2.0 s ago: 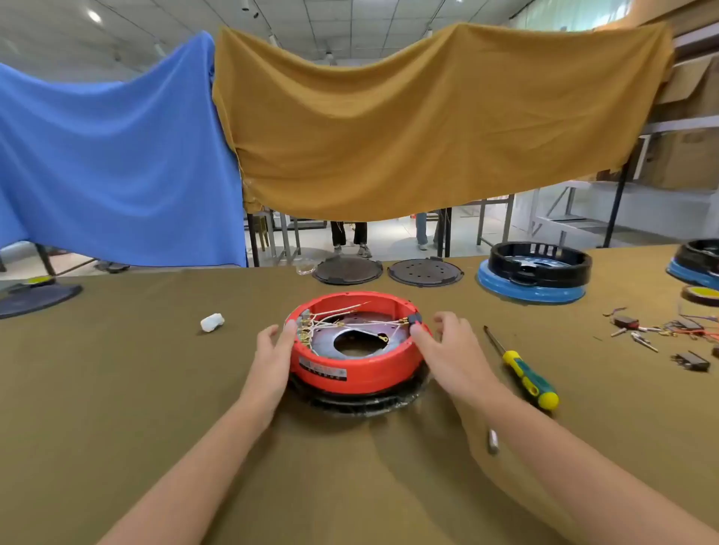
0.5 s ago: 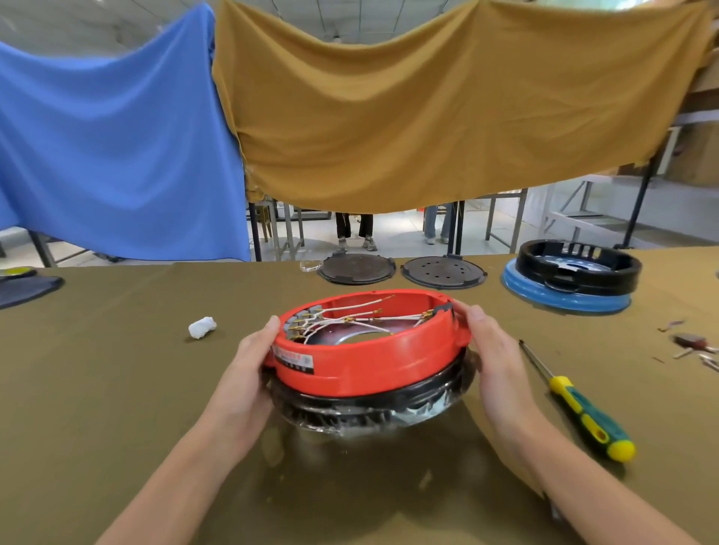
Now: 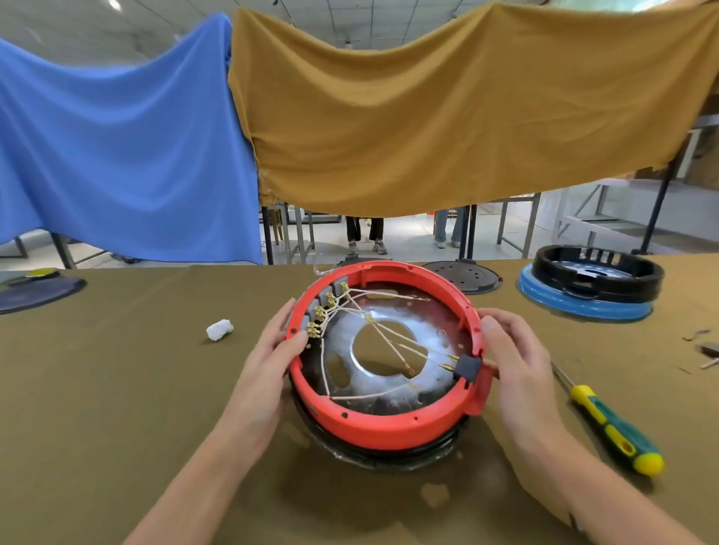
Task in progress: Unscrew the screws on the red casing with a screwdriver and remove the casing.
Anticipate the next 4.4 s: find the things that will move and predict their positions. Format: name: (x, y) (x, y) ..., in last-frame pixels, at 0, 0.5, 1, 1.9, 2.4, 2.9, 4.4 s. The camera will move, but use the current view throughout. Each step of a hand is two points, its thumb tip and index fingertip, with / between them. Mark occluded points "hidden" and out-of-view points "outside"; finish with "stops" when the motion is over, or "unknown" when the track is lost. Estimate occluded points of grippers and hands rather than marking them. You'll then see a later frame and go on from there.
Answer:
red and black round appliance casing: (384, 362) (400, 389) (377, 404) (380, 403) (370, 413) (370, 432) (355, 451)
slim grey metal screwdriver: (578, 505) (578, 505) (578, 505) (471, 337) (471, 351) (480, 350) (457, 367)
left hand: (304, 329)/(303, 297) (322, 344)/(327, 332) (297, 360)/(294, 361) (297, 359)/(284, 319) (288, 353)/(280, 310) (305, 363)/(310, 314) (410, 363)/(404, 373)
right hand: (485, 321)/(468, 315) (478, 327)/(464, 326) (507, 379)/(551, 408) (468, 326)/(460, 334) (455, 342)/(443, 338) (457, 345)/(458, 340) (439, 356)/(442, 361)

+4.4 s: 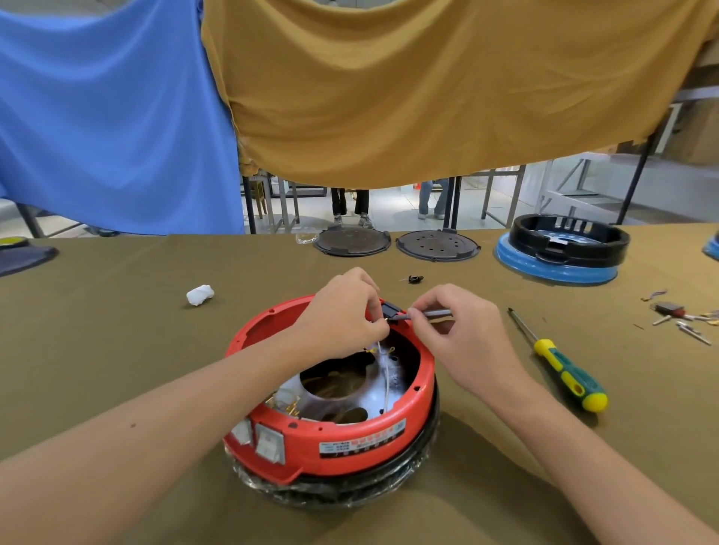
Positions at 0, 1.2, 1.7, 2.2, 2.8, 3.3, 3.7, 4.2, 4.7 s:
slim grey metal screwdriver: (425, 315) (421, 309) (396, 315) (395, 316) (417, 308) (399, 315) stops
right hand: (412, 311)/(414, 316) (407, 304)/(402, 308) (404, 316)/(407, 316) (401, 309)/(398, 309) (404, 304)/(397, 306) (402, 309)/(399, 312) (397, 313)/(396, 313) stops

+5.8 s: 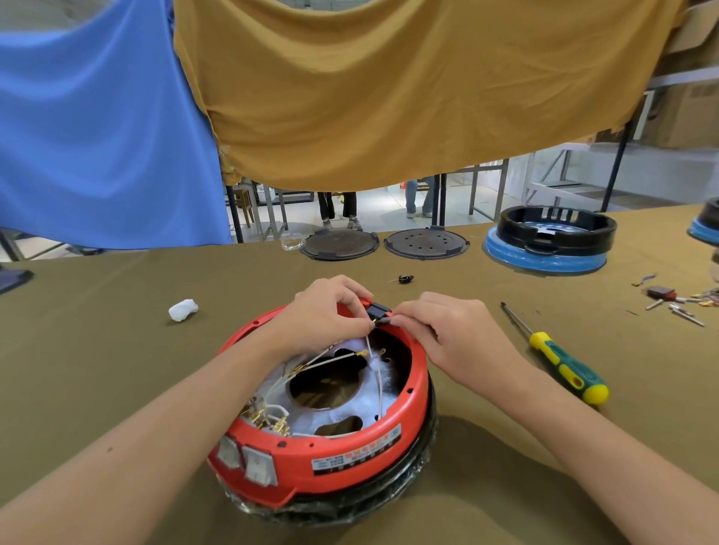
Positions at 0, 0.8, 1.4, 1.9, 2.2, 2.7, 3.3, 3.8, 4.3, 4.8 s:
slim grey metal screwdriver: (388, 319) (403, 314) (403, 317) (403, 318) (409, 317) (422, 284) (439, 271) (472, 290) (448, 292) (419, 300)
short white wire with brass terminals: hidden hidden hidden hidden hidden (364, 284) (416, 290) (457, 328) (443, 346) (443, 346)
left hand: (372, 324)/(371, 335) (371, 325)/(370, 335) (370, 326)/(368, 336) (370, 326)/(367, 335) (369, 327)/(366, 335) (371, 285)/(367, 294) (422, 295)/(417, 295) (309, 305)/(324, 301) (299, 299)/(323, 300) (303, 305)/(329, 301)
right hand: (395, 316)/(391, 318) (399, 309)/(388, 311) (402, 310)/(390, 312) (398, 311)/(388, 312) (402, 310)/(391, 314) (426, 292)/(414, 279) (422, 286)/(415, 288) (464, 296)/(461, 307) (447, 284)/(434, 289) (432, 279)/(408, 296)

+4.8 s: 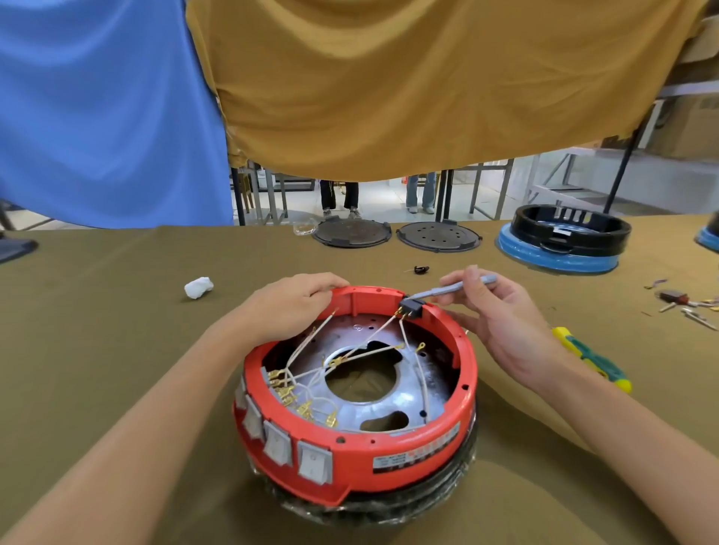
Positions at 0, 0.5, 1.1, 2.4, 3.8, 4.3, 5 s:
slim grey metal screwdriver: (452, 288) (455, 288) (450, 294) (446, 300) stops
left hand: (329, 287)/(353, 286) (341, 291)/(354, 289) (402, 315)/(393, 322) (405, 308)/(407, 324) (409, 314)/(406, 329) stops
right hand: (467, 267)/(439, 283) (463, 270)/(440, 283) (447, 283)/(435, 293) (430, 299)/(426, 301) (440, 302)/(431, 299) (434, 308)/(427, 302) (433, 305)/(427, 301)

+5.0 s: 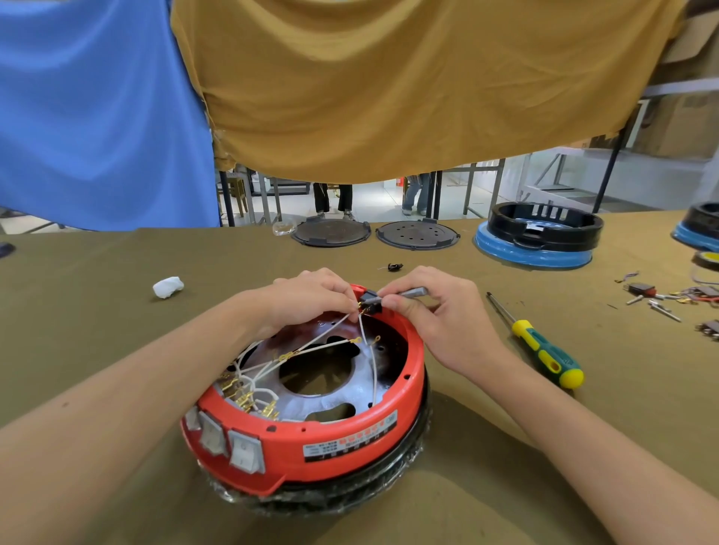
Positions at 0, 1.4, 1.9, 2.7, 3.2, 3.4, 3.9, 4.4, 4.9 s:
slim grey metal screwdriver: (399, 296) (397, 293) (400, 293) (400, 292) (399, 294) (400, 295) (423, 270) (434, 257) (448, 256)
longer white wire with brass terminals: (320, 335) (322, 333) (320, 332) (320, 332) (320, 334) (318, 332) (319, 321) (342, 292) (395, 302)
left hand: (362, 309)/(359, 325) (365, 312)/(359, 326) (360, 314)/(358, 327) (361, 314)/(358, 326) (362, 313)/(358, 328) (360, 313)/(356, 328) (358, 301)/(357, 316) (390, 262)/(382, 275) (430, 264)/(425, 279)
right hand: (386, 297)/(379, 294) (389, 294)/(382, 291) (395, 292)/(387, 290) (392, 290)/(387, 289) (393, 292)/(385, 291) (393, 291)/(386, 293) (431, 252)/(407, 265) (432, 250)/(419, 250) (433, 261)/(438, 249)

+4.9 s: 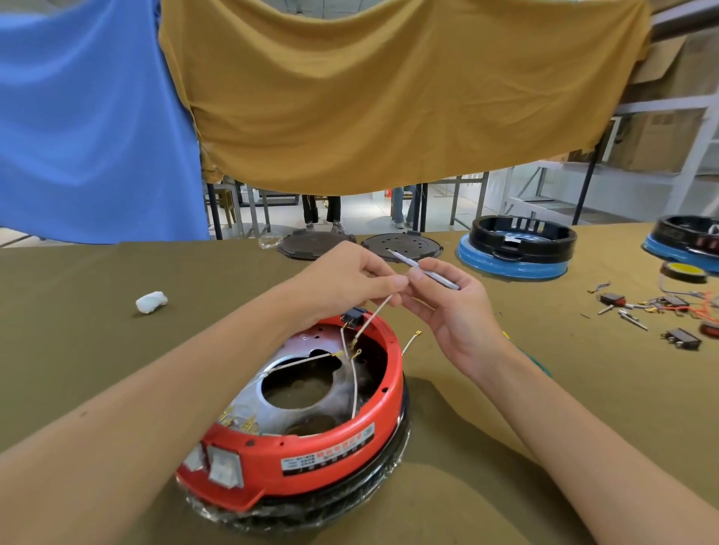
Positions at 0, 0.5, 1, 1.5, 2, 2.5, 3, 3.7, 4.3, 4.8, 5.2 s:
red and black round appliance casing: (292, 415) (292, 415) (292, 415) (282, 422) (339, 423) (335, 437) (325, 427) (283, 434) stops
slim grey metal screwdriver: (425, 271) (452, 290) (424, 287) (413, 284) (402, 293) (403, 298) (397, 290) (412, 297) (427, 315) (443, 294) (450, 298)
longer white wire with brass terminals: (374, 316) (419, 341) (443, 391) stops
left hand: (407, 278)/(403, 293) (304, 305)/(319, 307) (252, 300)/(273, 292) (255, 306)/(296, 303) (324, 296)/(341, 283) (240, 365)/(270, 354) (265, 344)/(285, 320) (229, 339)/(270, 318) (226, 339)/(263, 325) stops
right hand: (411, 276)/(415, 264) (437, 300)/(437, 291) (421, 281)/(407, 286) (405, 281)/(398, 283) (390, 301)/(386, 291) (390, 310)/(386, 302) (385, 300)/(375, 285) (400, 327)/(393, 308) (427, 348)/(423, 329) (426, 330)/(430, 304) (432, 327)/(438, 309)

